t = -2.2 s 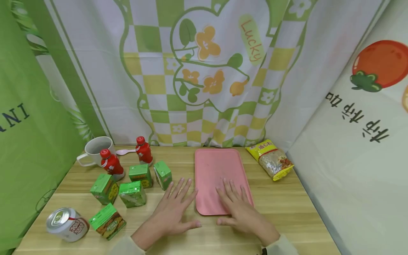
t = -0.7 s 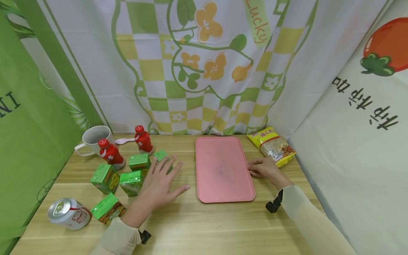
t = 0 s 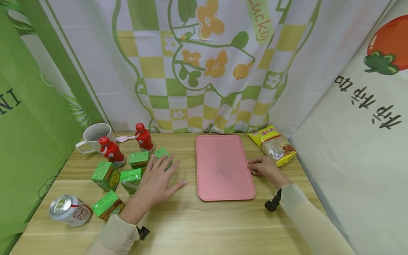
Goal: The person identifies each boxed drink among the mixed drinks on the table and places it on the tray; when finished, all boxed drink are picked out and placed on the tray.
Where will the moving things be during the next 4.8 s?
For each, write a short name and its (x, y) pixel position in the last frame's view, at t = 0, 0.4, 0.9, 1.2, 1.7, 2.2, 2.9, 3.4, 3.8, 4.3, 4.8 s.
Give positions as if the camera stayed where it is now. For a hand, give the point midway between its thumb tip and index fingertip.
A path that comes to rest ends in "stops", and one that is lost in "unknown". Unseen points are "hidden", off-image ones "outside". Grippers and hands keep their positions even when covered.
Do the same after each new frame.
green drink carton: (163, 155) (163, 155) (163, 155) (163, 155) (173, 160) (171, 161) (189, 151) (207, 138) stops
left hand: (186, 170) (183, 167) (179, 151) (176, 147) (177, 150) (175, 153) (194, 145) (213, 134) (212, 134) (212, 133) (209, 126)

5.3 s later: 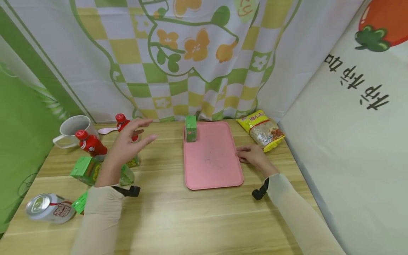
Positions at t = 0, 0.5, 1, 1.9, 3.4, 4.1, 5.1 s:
green drink carton with brown picture: (80, 204) (80, 204) (80, 204) (92, 202) (180, 139) (213, 127) (217, 126)
left hand: (158, 129) (115, 171) (105, 183) (98, 192) (187, 130) (221, 119) (222, 121)

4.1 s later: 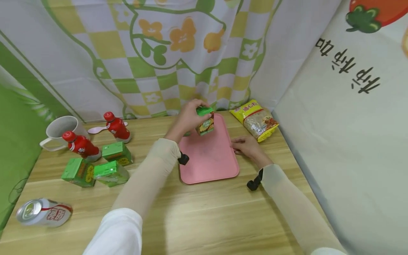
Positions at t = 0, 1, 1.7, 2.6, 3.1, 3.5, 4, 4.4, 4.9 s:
light green drink carton: (111, 174) (111, 174) (111, 174) (111, 174) (111, 174) (110, 174) (110, 173) (112, 175) (131, 156)
left hand: (213, 112) (215, 114) (219, 102) (127, 140) (115, 161) (114, 164) (114, 167) (116, 168) (138, 148)

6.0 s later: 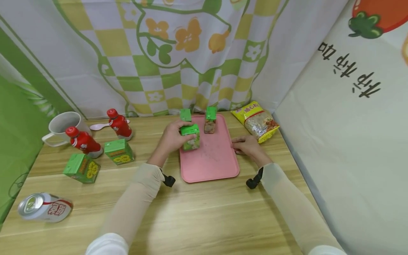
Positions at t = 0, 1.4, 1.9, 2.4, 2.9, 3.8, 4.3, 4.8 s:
left hand: (198, 129) (195, 129) (197, 129) (168, 136) (123, 141) (124, 143) (125, 143) (132, 139)

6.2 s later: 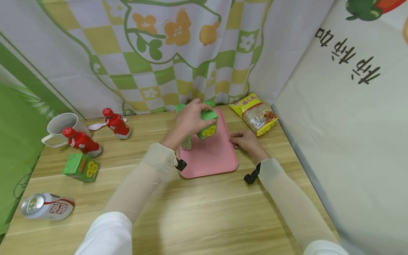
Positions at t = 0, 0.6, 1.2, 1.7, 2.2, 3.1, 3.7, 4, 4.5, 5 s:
green drink carton with yellow flowers: (81, 167) (81, 167) (81, 167) (81, 167) (81, 167) (81, 167) (81, 167) (80, 165) (80, 165) (98, 162)
left hand: (217, 116) (218, 119) (216, 122) (217, 123) (214, 118) (116, 119) (80, 147) (83, 151) (84, 153) (104, 150)

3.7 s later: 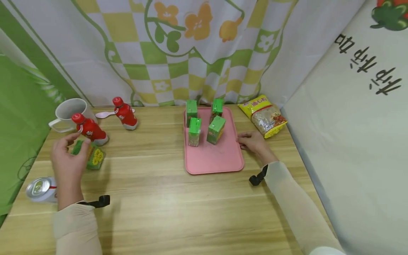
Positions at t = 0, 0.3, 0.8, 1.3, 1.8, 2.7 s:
green drink carton with yellow flowers: (89, 155) (90, 154) (89, 154) (109, 152) (162, 148) (195, 154)
left hand: (89, 136) (92, 139) (92, 142) (113, 140) (168, 136) (201, 143)

